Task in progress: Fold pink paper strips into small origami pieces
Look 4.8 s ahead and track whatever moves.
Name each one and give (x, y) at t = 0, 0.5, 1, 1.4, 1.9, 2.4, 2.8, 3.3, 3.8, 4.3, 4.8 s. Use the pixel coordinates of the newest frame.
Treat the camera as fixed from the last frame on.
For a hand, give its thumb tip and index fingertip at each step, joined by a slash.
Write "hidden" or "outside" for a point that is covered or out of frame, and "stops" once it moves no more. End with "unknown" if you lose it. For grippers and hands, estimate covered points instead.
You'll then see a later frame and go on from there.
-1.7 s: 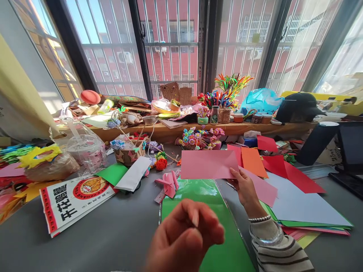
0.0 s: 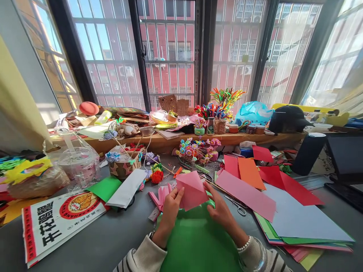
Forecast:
pink paper strip: (192, 190) (205, 203) (206, 205) (206, 205) (206, 205) (205, 207) stops
left hand: (186, 188)/(187, 188) (197, 198)/(200, 203) (193, 196)/(194, 191) (194, 197)/(195, 192) (194, 198)/(194, 192) (195, 198)/(195, 201) (194, 196)/(194, 199) (193, 196)/(194, 199) (193, 196)/(193, 199) (193, 196)/(193, 199) (192, 195)/(194, 195)
right hand: (209, 206)/(203, 181) (207, 194)/(207, 189) (206, 195)/(206, 191) (205, 195)/(206, 191) (205, 196)/(207, 192) (203, 198)/(206, 196) (211, 191)/(208, 193) stops

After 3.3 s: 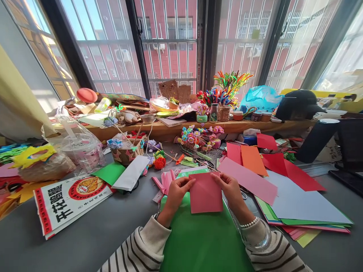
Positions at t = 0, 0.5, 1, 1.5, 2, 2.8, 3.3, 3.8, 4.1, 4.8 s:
pink paper strip: (206, 193) (206, 193) (206, 193) (206, 191) (205, 192) (208, 214) (208, 212) (207, 214) (205, 219) (203, 217)
left hand: (195, 181)/(196, 184) (195, 181)/(195, 184) (195, 181)/(195, 184) (194, 180)/(196, 180) (193, 179)/(194, 181) (200, 191)/(202, 194) stops
right hand: (214, 176)/(213, 179) (214, 176)/(213, 180) (214, 176)/(212, 179) (215, 176)/(212, 179) (214, 176)/(214, 180) (207, 184)/(208, 187) (206, 187)/(207, 191) (206, 189)/(208, 194) (203, 193)/(205, 197) (204, 191)/(202, 195)

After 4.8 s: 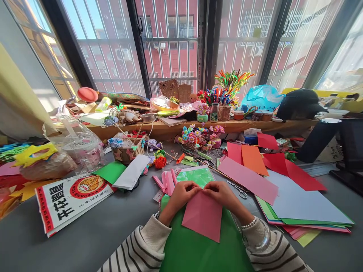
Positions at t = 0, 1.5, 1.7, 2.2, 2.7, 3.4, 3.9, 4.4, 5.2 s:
pink paper strip: (203, 215) (201, 184) (203, 181) (203, 178) (202, 174) (199, 176) (203, 175) (201, 175) (201, 171)
left hand: (201, 187)/(201, 192) (193, 180)/(194, 181) (192, 180)/(193, 179) (192, 179)/(192, 179) (185, 175)/(188, 170) (186, 174)/(182, 166) (190, 177)/(189, 175) (194, 180)/(195, 182) (188, 176)/(188, 174)
right hand: (204, 190)/(203, 194) (213, 177)/(212, 180) (215, 175)/(214, 178) (220, 170)/(218, 172) (216, 174)/(216, 174) (213, 176)/(212, 180) (213, 176)/(215, 181) (210, 178)/(207, 179) (210, 178)/(207, 179)

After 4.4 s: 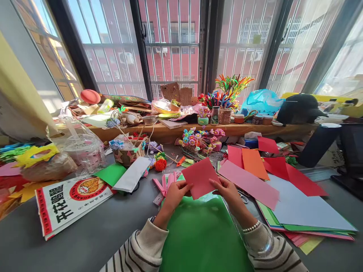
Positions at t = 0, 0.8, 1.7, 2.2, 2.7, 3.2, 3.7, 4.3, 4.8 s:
pink paper strip: (201, 178) (202, 174) (206, 204) (204, 199) (204, 206) (205, 211) (205, 211) (208, 205) (205, 204)
left hand: (195, 183)/(196, 185) (189, 179)/(189, 177) (195, 187)/(198, 189) (193, 185)/(196, 186) (193, 185)/(197, 187) (200, 189)/(203, 190) (199, 188)/(201, 190) (194, 184)/(197, 180) (197, 186)/(198, 188)
right hand: (210, 181)/(208, 183) (211, 181)/(208, 182) (212, 183)/(209, 185) (221, 176)/(218, 176) (208, 186)/(206, 189) (207, 188)/(204, 191) (208, 187)/(206, 190) (212, 185)/(211, 188) (213, 184)/(212, 187)

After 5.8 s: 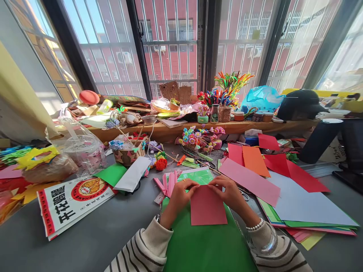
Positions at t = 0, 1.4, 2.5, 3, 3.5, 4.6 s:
pink paper strip: (208, 206) (205, 200) (202, 197) (209, 198) (203, 199) (202, 180)
left hand: (199, 186)/(202, 188) (194, 183)/(197, 184) (191, 181)/(194, 183) (190, 180)/(192, 181) (194, 182)/(196, 184) (200, 188)/(192, 168)
right hand: (210, 185)/(208, 188) (220, 176)/(217, 177) (220, 176)/(217, 178) (216, 178)/(214, 180) (216, 177)/(214, 179) (210, 182)/(210, 189)

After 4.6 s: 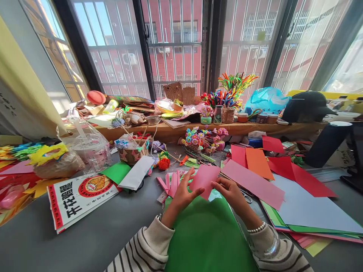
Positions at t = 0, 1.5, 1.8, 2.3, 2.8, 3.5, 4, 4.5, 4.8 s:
pink paper strip: (205, 181) (202, 179) (206, 178) (198, 185) (208, 186) (207, 216) (206, 208) (207, 208) (206, 211)
right hand: (213, 183)/(213, 190) (216, 182)/(212, 179) (226, 174)/(222, 173) (212, 182)/(210, 174) (219, 176)/(216, 180) (209, 191)/(205, 196) (215, 184)/(212, 189) (210, 187)/(208, 192) (209, 187)/(207, 192)

